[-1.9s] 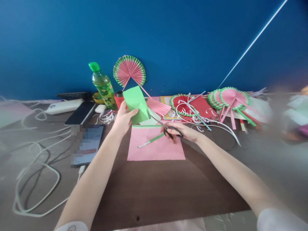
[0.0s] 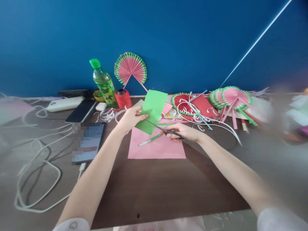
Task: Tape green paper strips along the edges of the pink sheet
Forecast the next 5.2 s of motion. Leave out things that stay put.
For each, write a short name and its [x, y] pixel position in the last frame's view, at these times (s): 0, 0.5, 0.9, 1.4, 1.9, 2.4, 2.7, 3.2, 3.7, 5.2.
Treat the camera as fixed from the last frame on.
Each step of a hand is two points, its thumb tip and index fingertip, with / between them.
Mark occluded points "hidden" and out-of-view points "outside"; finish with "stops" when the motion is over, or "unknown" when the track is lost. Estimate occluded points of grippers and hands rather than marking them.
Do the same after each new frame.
green paper sheet: [152, 111] [152, 112] [151, 112] [143, 110] [145, 118] stops
scissors: [165, 131] [165, 131] [165, 131] [174, 116] [179, 112] stops
white tape roll: [120, 116] [120, 116] [120, 116] [120, 116] [128, 116] [138, 107] [145, 108] [149, 112] [149, 111] [148, 114]
left hand: [152, 116]/[152, 108] [152, 116]/[151, 109] [152, 117]/[151, 110] [142, 113]/[140, 104] [130, 121]/[131, 119] [137, 115]/[137, 112] [145, 115]/[142, 112] [151, 121]/[148, 115] [148, 121]/[148, 113] [154, 121]/[158, 119]
right hand: [165, 136]/[160, 136] [165, 136]/[160, 136] [166, 137]/[161, 137] [170, 122]/[167, 117] [181, 116]/[182, 107] [187, 116]/[185, 109] [174, 110]/[173, 110] [152, 106]/[157, 107] [179, 102]/[175, 101] [154, 109]/[157, 109]

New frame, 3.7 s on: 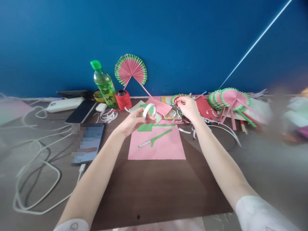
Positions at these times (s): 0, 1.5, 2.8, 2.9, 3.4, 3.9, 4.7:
white tape roll: [150, 112] [149, 115] [155, 119] [155, 118] [155, 116] [155, 116] [129, 115]
left hand: [148, 122]/[148, 114] [154, 122]/[158, 120] [155, 122]/[155, 130] [155, 119]/[157, 126] [153, 116]/[158, 120] [153, 116]/[159, 120] [140, 117]/[140, 122]
right hand: [179, 103]/[175, 102] [155, 110]/[158, 110] [158, 109]/[164, 109] [159, 107]/[166, 107] [162, 106]/[167, 108] stops

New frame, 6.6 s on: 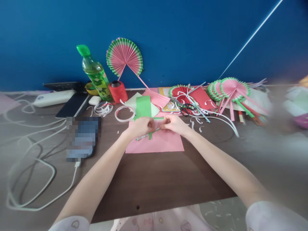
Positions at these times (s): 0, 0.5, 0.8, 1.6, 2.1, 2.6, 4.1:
white tape roll: [125, 114] [125, 114] [125, 114] [125, 114] [128, 114] [150, 109] [155, 113]
left hand: [154, 130]/[153, 130] [153, 130]/[152, 130] [153, 130]/[152, 130] [140, 120]/[143, 120] [131, 118]/[129, 120] [149, 115]/[148, 114] [160, 115]/[157, 116]
right hand: [159, 127]/[164, 126] [161, 127]/[163, 126] [161, 127]/[163, 127] [165, 125]/[165, 124] [163, 120]/[161, 121] [159, 115]/[156, 108] [158, 116]/[159, 111]

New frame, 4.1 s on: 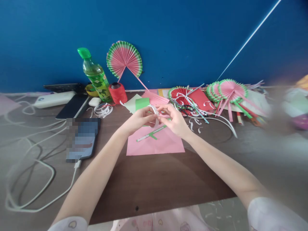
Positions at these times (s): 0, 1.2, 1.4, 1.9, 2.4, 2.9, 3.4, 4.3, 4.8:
white tape roll: [154, 114] [154, 112] [155, 112] [158, 115] [157, 114] [154, 112] [151, 108] [150, 112] [153, 115]
right hand: [157, 117]/[158, 113] [162, 114]/[162, 116] [163, 115]/[162, 117] [163, 115]/[163, 118] [161, 114]/[161, 112] [161, 115]/[162, 116] [161, 115]/[162, 114] [162, 118]/[163, 123] [163, 118]/[164, 124]

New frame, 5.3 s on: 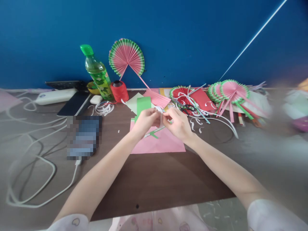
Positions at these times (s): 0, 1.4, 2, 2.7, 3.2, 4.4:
left hand: [161, 114]/[159, 117] [160, 114]/[158, 116] [160, 115]/[159, 114] [156, 110]/[157, 110] [160, 115]/[161, 114] [160, 114]/[163, 112]
right hand: [166, 116]/[165, 121] [164, 116]/[163, 120] [164, 114]/[163, 116] [163, 118]/[162, 122] [162, 115]/[163, 115] [161, 116]/[169, 110]

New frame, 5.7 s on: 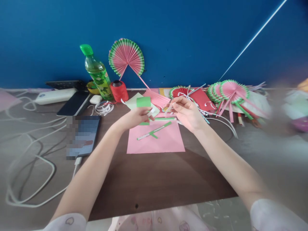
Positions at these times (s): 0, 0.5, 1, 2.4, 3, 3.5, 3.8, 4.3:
white tape roll: [146, 115] [127, 118] [129, 120] stops
pink paper sheet: [155, 136] [155, 136] [154, 139] [154, 139] [154, 139] [154, 139] [152, 141] [151, 141]
short green paper strip: [154, 135] [154, 135] [153, 137] [160, 117] [162, 118] [161, 119] [160, 126] [159, 125]
piece of double-sided tape: [167, 110] [168, 108] [167, 113] [164, 117] [162, 117] [163, 117] [166, 119] [165, 126]
left hand: [150, 120]/[155, 114] [142, 122]/[145, 123] [150, 139]/[151, 137] [158, 116]/[158, 116] [162, 115]/[161, 116] [161, 116]/[160, 118] [158, 128]/[158, 129] [153, 131]/[154, 133]
right hand: [173, 105]/[173, 103] [172, 107]/[173, 106] [169, 110]/[172, 108] [165, 116]/[166, 112] [161, 121]/[166, 112] [165, 118]/[165, 113] [167, 115]/[169, 114] [163, 122]/[168, 123]

